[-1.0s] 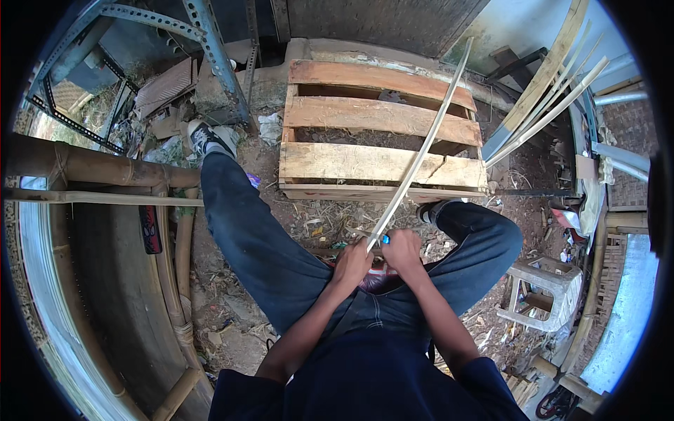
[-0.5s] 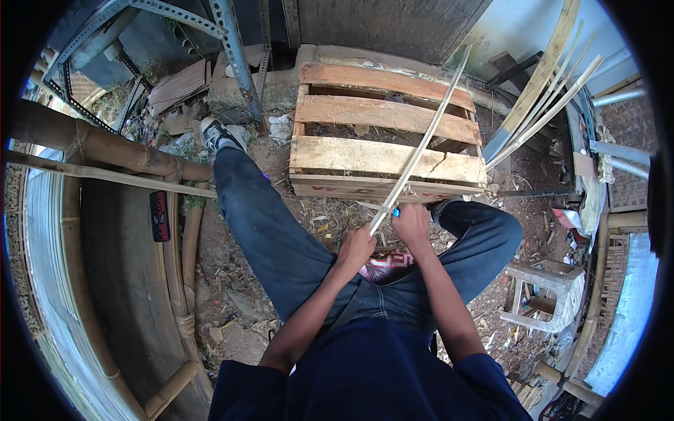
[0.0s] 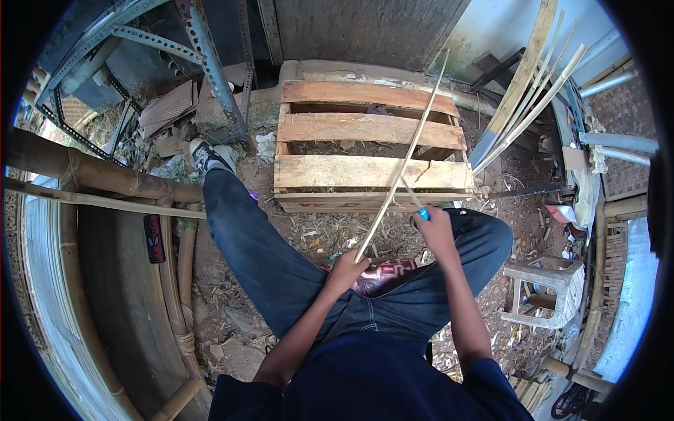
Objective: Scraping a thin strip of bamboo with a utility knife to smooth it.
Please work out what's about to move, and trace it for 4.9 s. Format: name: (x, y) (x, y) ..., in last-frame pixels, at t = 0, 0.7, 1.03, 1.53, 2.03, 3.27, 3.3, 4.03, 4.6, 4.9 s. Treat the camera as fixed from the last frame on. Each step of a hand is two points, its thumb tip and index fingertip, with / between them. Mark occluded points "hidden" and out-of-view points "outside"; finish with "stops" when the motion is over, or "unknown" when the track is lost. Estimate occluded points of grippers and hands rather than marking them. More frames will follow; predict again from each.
blue-handled knife: (420, 208) (390, 236) (368, 252) (390, 233) (416, 209) (458, 174) (453, 178) (430, 195) (373, 260) (426, 201)
left hand: (369, 259)/(359, 263) (371, 262)/(360, 267) (363, 264)/(356, 266) (370, 268)/(361, 270) (369, 275)/(365, 272) (369, 270)/(363, 270) (369, 268)/(363, 268) (366, 278)/(360, 279) (370, 275)/(362, 273) (373, 285)/(363, 285)
right hand: (416, 214)/(422, 219) (388, 240)/(396, 244) (371, 254)/(378, 255) (393, 235)/(400, 238) (414, 214)/(420, 220) (455, 179)/(461, 185) (454, 181)/(460, 187) (426, 204)/(430, 210) (374, 264)/(379, 264) (428, 205)/(433, 212)

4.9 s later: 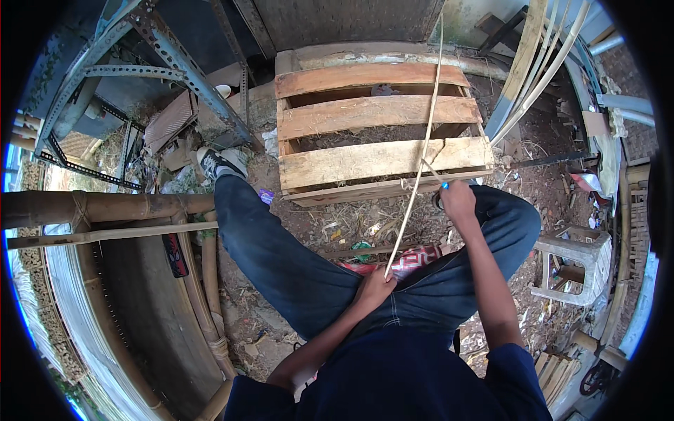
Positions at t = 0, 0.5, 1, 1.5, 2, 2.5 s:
blue-handled knife: (441, 182) (393, 252) (423, 211) (389, 250) (390, 242) (445, 173)
left hand: (393, 277)/(383, 279) (390, 270)/(382, 270) (391, 271)/(383, 270) (386, 266)/(381, 258) (386, 260)/(379, 254) (387, 271)/(381, 267)
right hand: (444, 186)/(450, 194) (399, 256)/(405, 255) (427, 217)/(433, 218) (397, 252)/(404, 249) (399, 243)/(405, 241) (444, 181)/(449, 185)

